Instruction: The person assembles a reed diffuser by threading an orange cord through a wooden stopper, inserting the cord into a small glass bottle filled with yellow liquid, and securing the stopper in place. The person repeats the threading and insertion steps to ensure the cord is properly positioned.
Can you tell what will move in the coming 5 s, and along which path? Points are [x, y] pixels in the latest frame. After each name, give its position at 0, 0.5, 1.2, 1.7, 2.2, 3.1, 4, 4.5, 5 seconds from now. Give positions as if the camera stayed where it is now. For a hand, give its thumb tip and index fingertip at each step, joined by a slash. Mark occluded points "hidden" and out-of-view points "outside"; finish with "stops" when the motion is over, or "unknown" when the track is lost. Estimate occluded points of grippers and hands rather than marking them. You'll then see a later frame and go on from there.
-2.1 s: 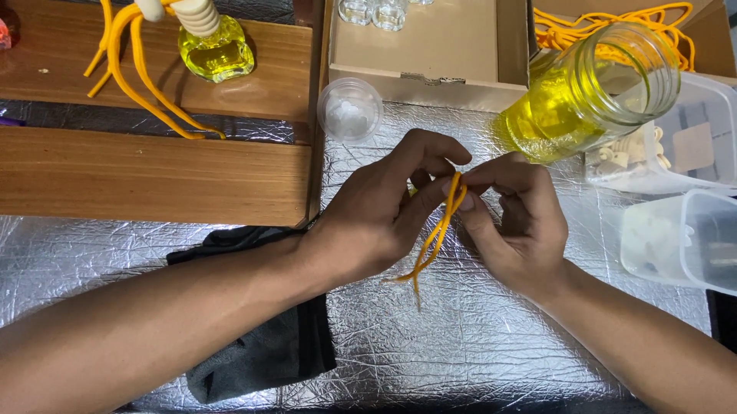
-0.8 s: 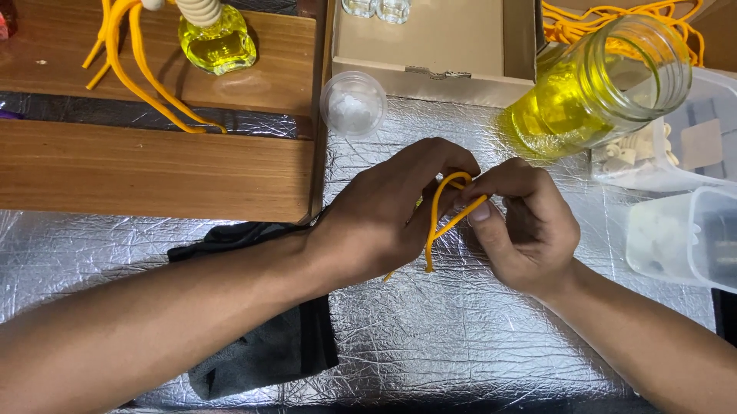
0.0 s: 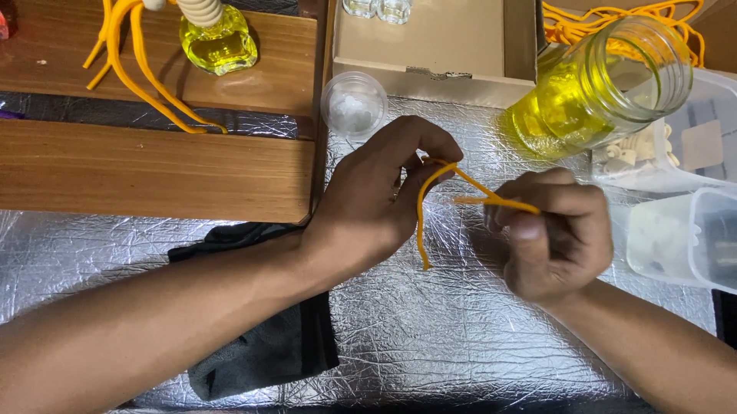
small glass bottle of yellow liquid with wooden cap: hidden hidden [414, 202] [413, 192] [413, 190] [414, 186] [403, 188] [412, 202] [421, 214]
orange cord: [466, 179] [474, 212] [457, 198] [448, 202] [490, 215] [492, 178] [430, 178] [446, 208] [447, 201]
left hand: [447, 165]/[455, 159] [450, 206]/[478, 192] [458, 201]/[472, 188] [437, 192]/[464, 189] [443, 171]/[470, 161] [457, 173]/[449, 164] [450, 183]/[452, 192] [461, 220]/[465, 193] [453, 207]/[460, 186]
right hand: [524, 221]/[530, 209] [532, 228]/[535, 211] [476, 214]/[491, 195] [455, 205]/[465, 182] [533, 217]/[525, 218] [515, 184]/[478, 166] [432, 222]/[447, 192] [454, 213]/[463, 201] [457, 208]/[461, 193]

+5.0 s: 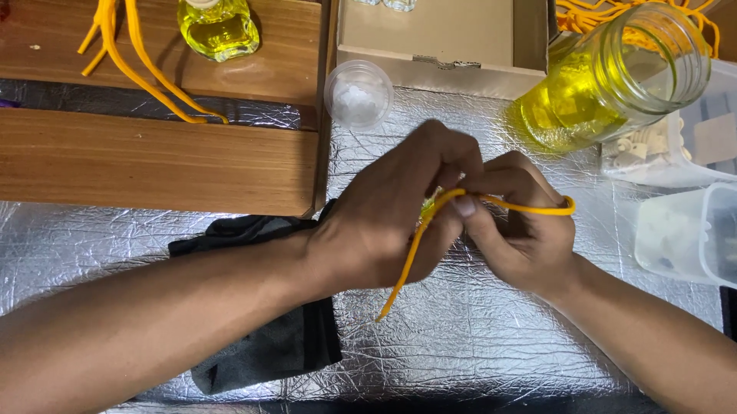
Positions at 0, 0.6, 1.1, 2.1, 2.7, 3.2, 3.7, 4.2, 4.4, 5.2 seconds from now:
small glass bottle of yellow liquid with wooden cap: [428, 207] [444, 206] [447, 209] [427, 166] hidden hidden [429, 179] [420, 178] [419, 176] [423, 185]
orange cord: [455, 194] [472, 201] [476, 199] [524, 179] [500, 217] [499, 213] [481, 220] [477, 201] [469, 223] [461, 204]
left hand: [462, 200]/[469, 179] [480, 218]/[472, 176] [471, 229]/[485, 173] [407, 159]/[452, 139] [501, 227]/[495, 171] [501, 188]/[494, 173] [482, 184]/[478, 168] [484, 166]/[478, 173] [479, 163]/[483, 153] [475, 180]/[487, 171]
right hand: [464, 201]/[468, 186] [468, 210]/[480, 197] [473, 206]/[483, 196] [615, 160]/[620, 164] [487, 185]/[509, 179] [469, 206]/[481, 195] [484, 173]/[523, 160] [520, 161]/[491, 150] [487, 197]/[502, 144] [464, 215]/[482, 188]

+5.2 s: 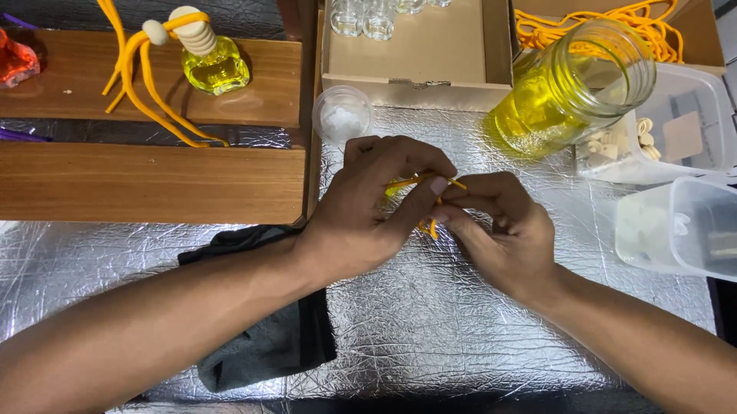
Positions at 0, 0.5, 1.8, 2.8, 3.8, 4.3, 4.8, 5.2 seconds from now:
small glass bottle of yellow liquid with wooden cap: [394, 191] [398, 189] [392, 186] [392, 189] [402, 196] [401, 201] [398, 199] [404, 204]
orange cord: [433, 207] [446, 207] [440, 212] [434, 215] [437, 199] [434, 200] [422, 220] [426, 228]
left hand: [437, 183]/[449, 175] [431, 176]/[461, 158] [435, 188]/[448, 184] [438, 192]/[431, 165] [461, 219]/[446, 180] [452, 203]/[447, 191] [447, 196]/[448, 193] [458, 199]/[454, 205]
right hand: [441, 218]/[455, 193] [463, 202]/[467, 195] [456, 202]/[463, 195] [463, 198]/[464, 196] [474, 182]/[469, 181] [473, 184]/[490, 175] [463, 191]/[464, 181] [467, 195]/[472, 189]

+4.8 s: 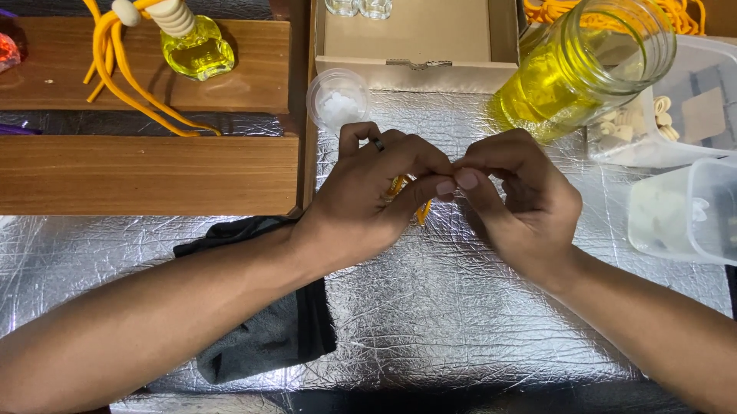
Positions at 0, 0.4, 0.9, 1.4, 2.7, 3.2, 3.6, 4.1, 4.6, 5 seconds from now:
small glass bottle of yellow liquid with wooden cap: [396, 187] [402, 192] hidden hidden [427, 184] stops
orange cord: [423, 209] [426, 218] [424, 219] [423, 216] [459, 208] stops
left hand: [449, 183]/[450, 181] [459, 187]/[456, 193] [454, 187]/[452, 193] [453, 185]/[451, 188] [470, 184]/[463, 195] stops
right hand: [466, 177]/[467, 167] [469, 182]/[476, 176] [470, 183]/[480, 168] [470, 187]/[471, 171] [688, 118]/[637, 95] [732, 130]/[699, 130] [690, 104]/[657, 126] [701, 141]/[650, 158] [681, 148]/[630, 157] [678, 137]/[627, 145]

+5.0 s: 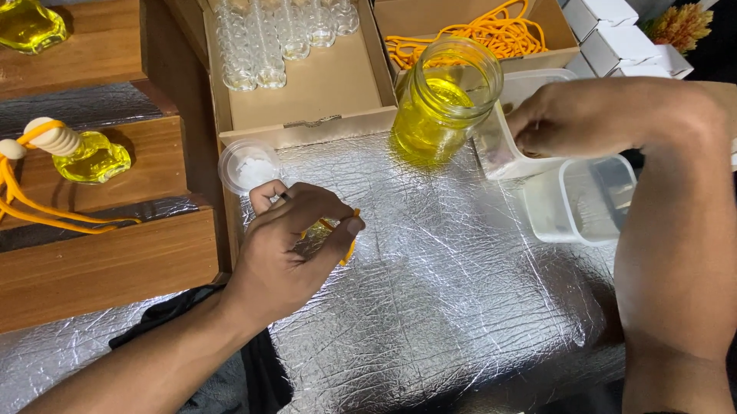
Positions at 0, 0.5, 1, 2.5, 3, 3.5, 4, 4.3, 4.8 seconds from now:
orange cord: [350, 247] [348, 249] [348, 250] [356, 224] [293, 195] hidden hidden hidden hidden
right hand: [524, 144]/[497, 155] [529, 149]/[494, 169] [529, 157]/[491, 156] [396, 253]/[372, 227] [373, 245]/[355, 225] [381, 236]/[352, 221] [367, 249]/[345, 227] [363, 245]/[344, 224] [363, 231]/[358, 218]

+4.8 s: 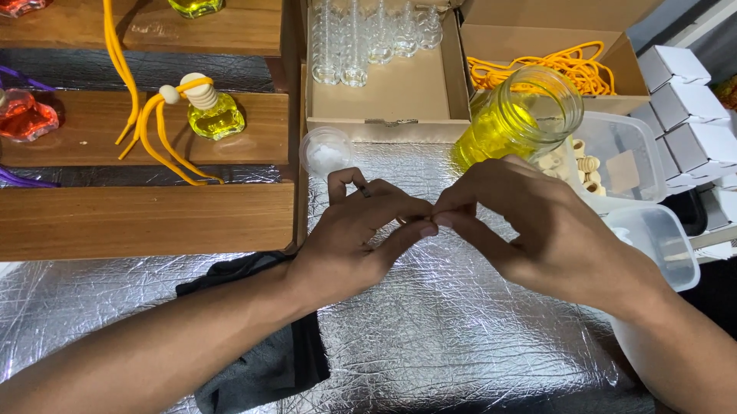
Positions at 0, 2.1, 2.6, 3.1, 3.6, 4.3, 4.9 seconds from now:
small glass bottle of yellow liquid with wooden cap: hidden [394, 211] [407, 209] [408, 208] [398, 195] [407, 233] [399, 200]
orange cord: hidden [525, 173] [465, 225] [465, 236] [465, 240] [451, 215] [449, 205]
small wooden bead: hidden hidden [428, 206] [438, 196] [427, 190] [435, 220] [431, 199]
left hand: [432, 231]/[437, 224] [421, 215]/[428, 207] [409, 221]/[427, 187] [410, 217]/[427, 198] [398, 210]/[413, 190] [415, 243]/[424, 231] [406, 214]/[419, 192]
right hand: [443, 226]/[438, 214] [639, 149]/[647, 169] [463, 249]/[465, 187] [451, 204]/[441, 196] [446, 206]/[436, 201] [433, 208]/[429, 209] [442, 216]/[437, 210]

